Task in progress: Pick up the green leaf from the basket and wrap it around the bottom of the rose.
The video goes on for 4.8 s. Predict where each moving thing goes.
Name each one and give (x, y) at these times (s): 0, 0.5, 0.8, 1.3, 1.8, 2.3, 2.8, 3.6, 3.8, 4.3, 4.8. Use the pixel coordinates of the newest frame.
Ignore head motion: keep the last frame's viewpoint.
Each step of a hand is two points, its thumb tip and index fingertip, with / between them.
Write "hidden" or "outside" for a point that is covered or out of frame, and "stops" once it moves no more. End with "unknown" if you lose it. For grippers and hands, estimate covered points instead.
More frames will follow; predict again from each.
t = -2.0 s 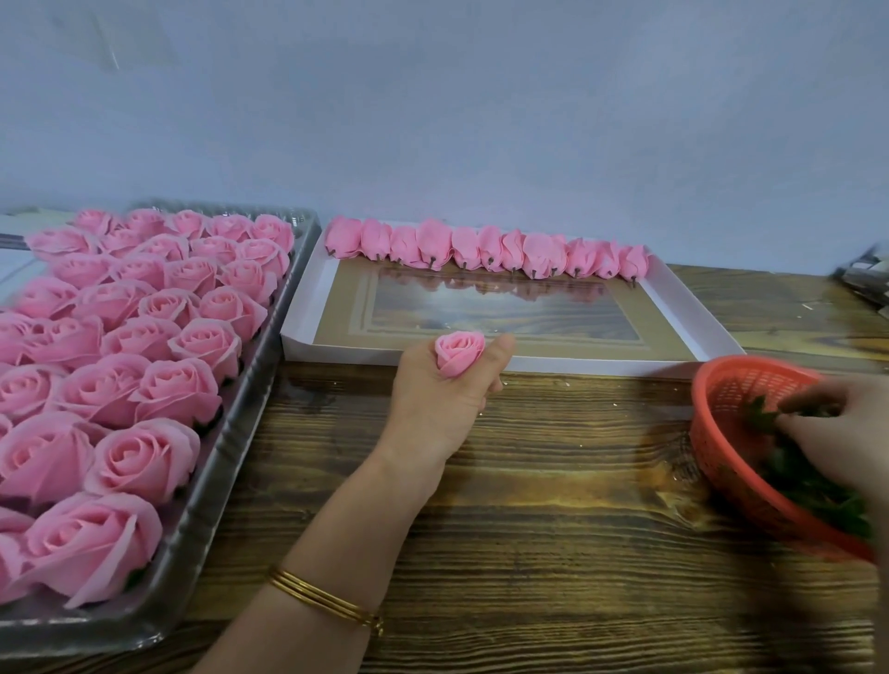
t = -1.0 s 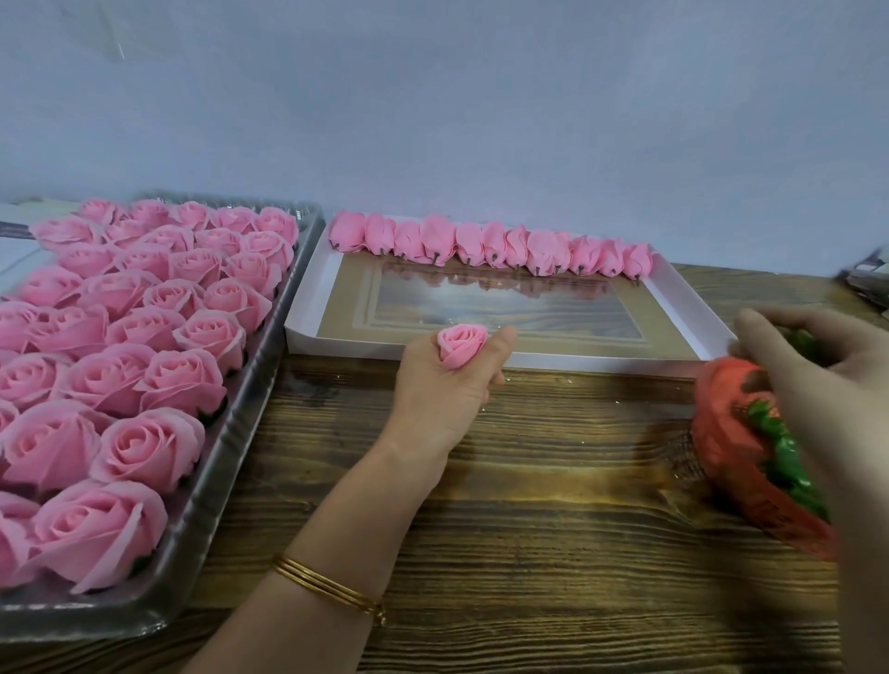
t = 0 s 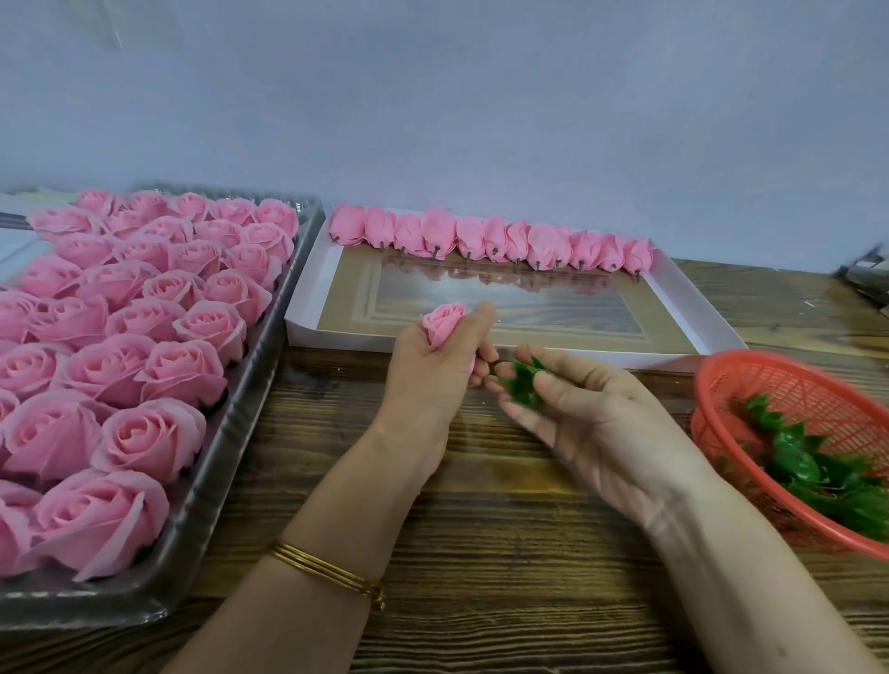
pink artificial rose: (443, 324) (451, 328) (458, 330) (462, 332) (459, 332) (457, 333) (459, 335) (458, 332) (459, 333) (463, 334) (468, 337)
green leaf calyx: (526, 382) (484, 389) (491, 379) stops
left hand: (491, 309)/(492, 345) (490, 302)/(492, 347) (500, 309)/(500, 351) (503, 310)/(506, 356) (503, 307)/(506, 354) (500, 302)/(524, 345) (504, 305)/(519, 353) (499, 299)/(517, 353) (504, 303)/(517, 357) (507, 308)/(517, 360) (511, 314)/(520, 365)
right hand: (531, 383)/(503, 353) (477, 414)/(483, 374) (476, 399)/(482, 360) (475, 406)/(478, 363) (483, 400)/(472, 364) (481, 404)/(470, 370) (479, 407)/(467, 368) (488, 399)/(476, 365) (482, 405)/(479, 365) stops

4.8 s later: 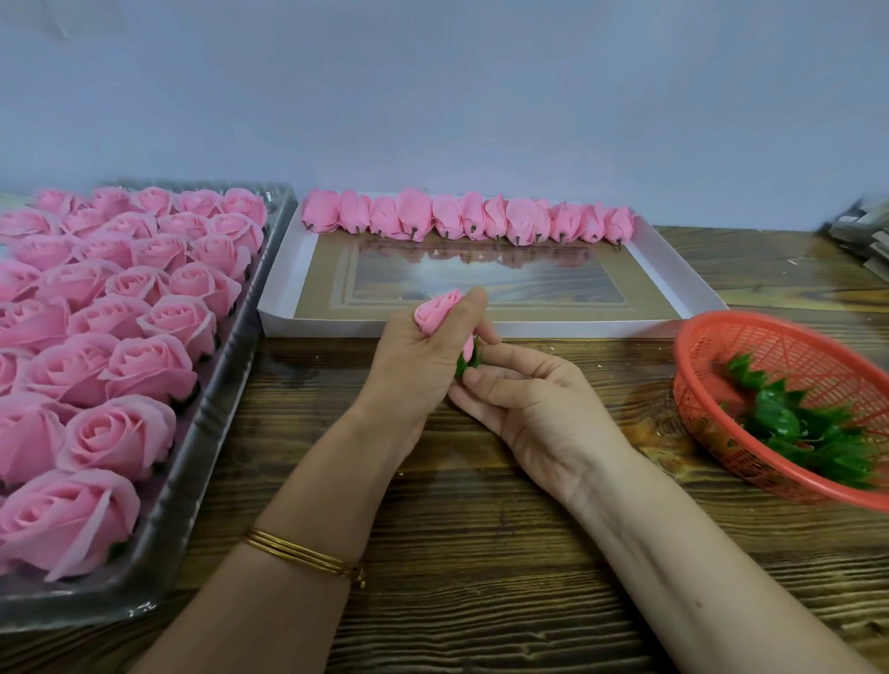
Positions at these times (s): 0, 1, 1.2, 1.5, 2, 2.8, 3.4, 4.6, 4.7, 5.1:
pink artificial rose: (440, 314) (435, 313) (439, 312) (436, 311) (431, 309) (444, 313) (445, 311) (456, 320) stops
left hand: (483, 289)/(494, 339) (476, 282)/(500, 327) (476, 282)/(508, 322) (475, 278)/(508, 319) (469, 276)/(500, 318) (488, 282)/(519, 317) (483, 278)/(520, 285) (498, 292)/(531, 292) (506, 297)/(534, 295) (507, 304)/(535, 302)
right hand: (458, 381)/(454, 350) (458, 377)/(455, 351) (460, 379)/(465, 352) (462, 377)/(473, 344) (469, 358)/(467, 349) (479, 357)/(454, 339) (477, 361)/(458, 337) (469, 382)/(457, 337) (468, 386)/(463, 345) (468, 387)/(469, 349)

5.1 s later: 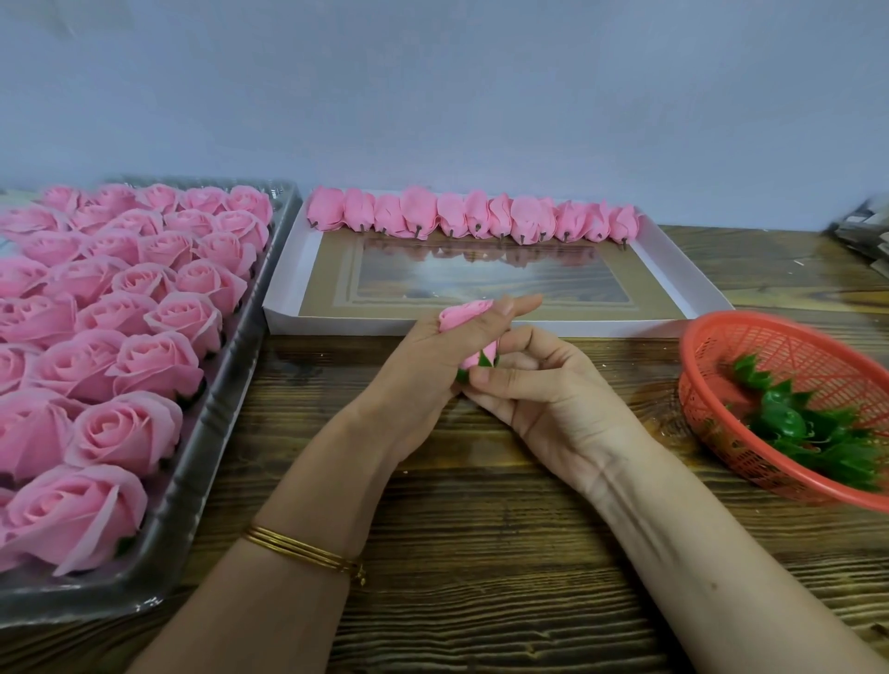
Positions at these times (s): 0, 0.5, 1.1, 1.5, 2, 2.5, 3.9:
pink artificial rose: (467, 321) (486, 315) (460, 323) (465, 326) (490, 348) (496, 356) (508, 354)
green leaf calyx: (476, 366) (481, 345) hidden hidden hidden hidden hidden
left hand: (513, 303)/(541, 301) (546, 351)/(526, 340) (522, 343)/(528, 321) (521, 334)/(524, 338) (543, 366)/(537, 349) (530, 383)/(538, 386) (536, 383)/(535, 366)
right hand: (473, 386)/(474, 348) (474, 368)/(502, 339) (460, 384)/(463, 332) (474, 390)/(460, 340) (501, 320)/(495, 313) (479, 341)/(470, 329) (471, 359)/(474, 343)

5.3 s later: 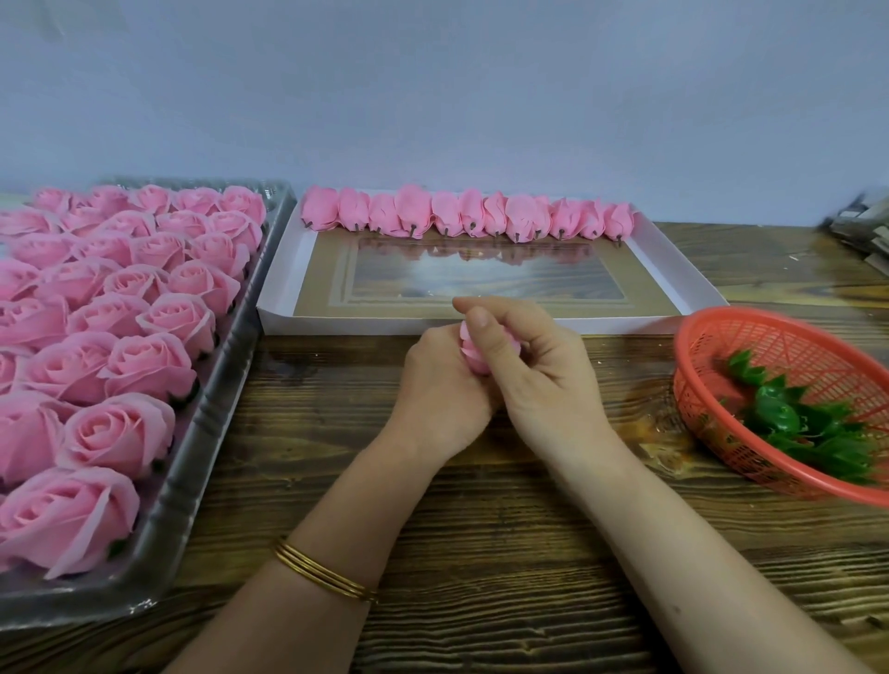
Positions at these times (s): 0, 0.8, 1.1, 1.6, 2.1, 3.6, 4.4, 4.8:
pink artificial rose: (486, 346) (484, 339) (485, 341) (511, 362) (511, 361) (496, 351) (449, 317) (435, 309)
left hand: (523, 357)/(537, 367) (497, 345)/(508, 367) (515, 357)/(516, 369) (539, 406)/(528, 399) (541, 405)/(540, 378) (536, 390)/(532, 375) (505, 341)/(508, 333) (504, 326)/(475, 333)
right hand: (470, 315)/(453, 304) (458, 337)/(452, 314) (431, 348)/(453, 316) (526, 314)/(494, 321) (478, 367)/(469, 348) (502, 363)/(472, 289) (523, 329)/(475, 305) (461, 366)/(432, 350)

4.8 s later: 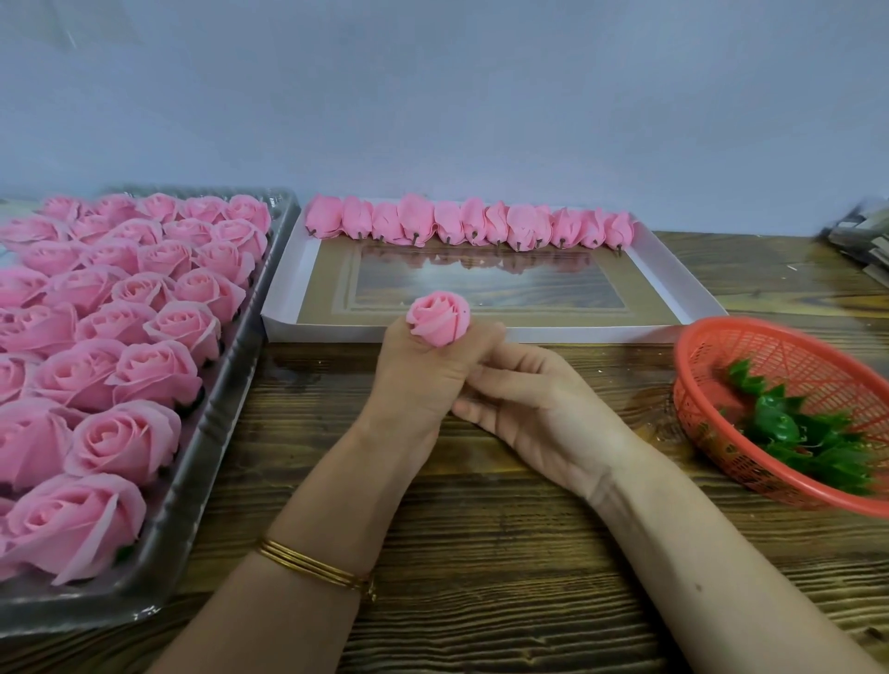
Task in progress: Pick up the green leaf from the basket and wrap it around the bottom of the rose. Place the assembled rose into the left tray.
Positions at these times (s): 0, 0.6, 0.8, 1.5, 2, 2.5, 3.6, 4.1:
pink artificial rose: (438, 318) (456, 324) (461, 328) (471, 318) (463, 341) (476, 330) (477, 324) (371, 181)
left hand: (505, 335)/(478, 342) (528, 345)/(500, 351) (525, 352)/(501, 359) (525, 337)/(484, 276) (499, 289)/(485, 267) (500, 324)/(482, 297) (502, 334)/(485, 319) (397, 203)/(390, 201)
right hand: (464, 374)/(434, 358) (466, 371)/(435, 344) (469, 380)/(451, 363) (480, 367)/(453, 348) (460, 380)/(441, 344) (463, 397)/(460, 374) (468, 369)/(487, 341) (449, 376)/(469, 331)

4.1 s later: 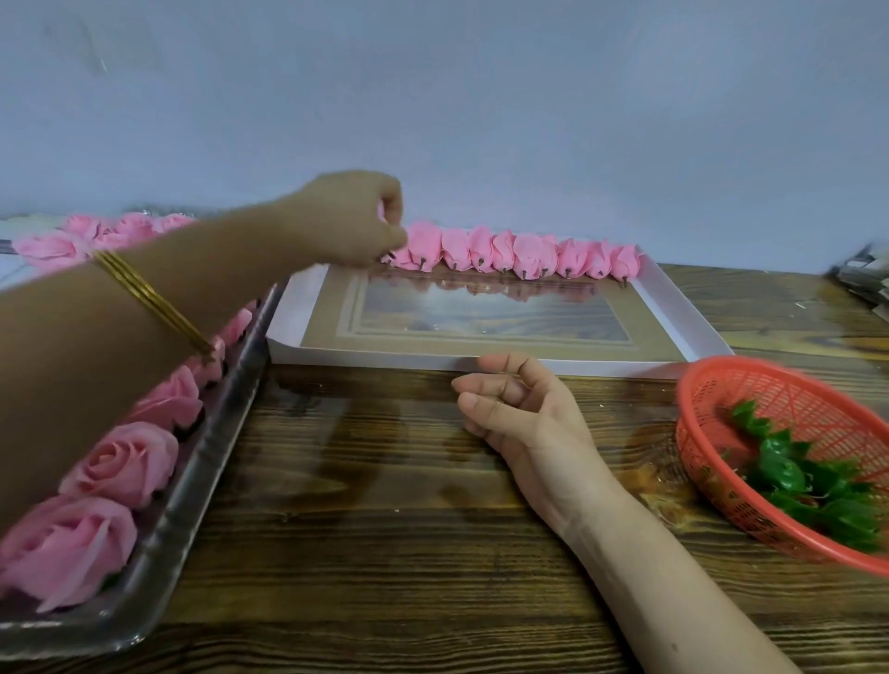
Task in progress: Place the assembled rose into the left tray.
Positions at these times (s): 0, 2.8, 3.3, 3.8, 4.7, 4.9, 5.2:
pink artificial rose: (381, 211) hidden hidden hidden (277, 222) stops
right hand: (448, 409)/(470, 362) (486, 420)/(466, 369) (485, 420)/(468, 370) (487, 419)/(468, 371) (493, 411)/(476, 366) (496, 407)/(481, 363) (502, 406)/(483, 365)

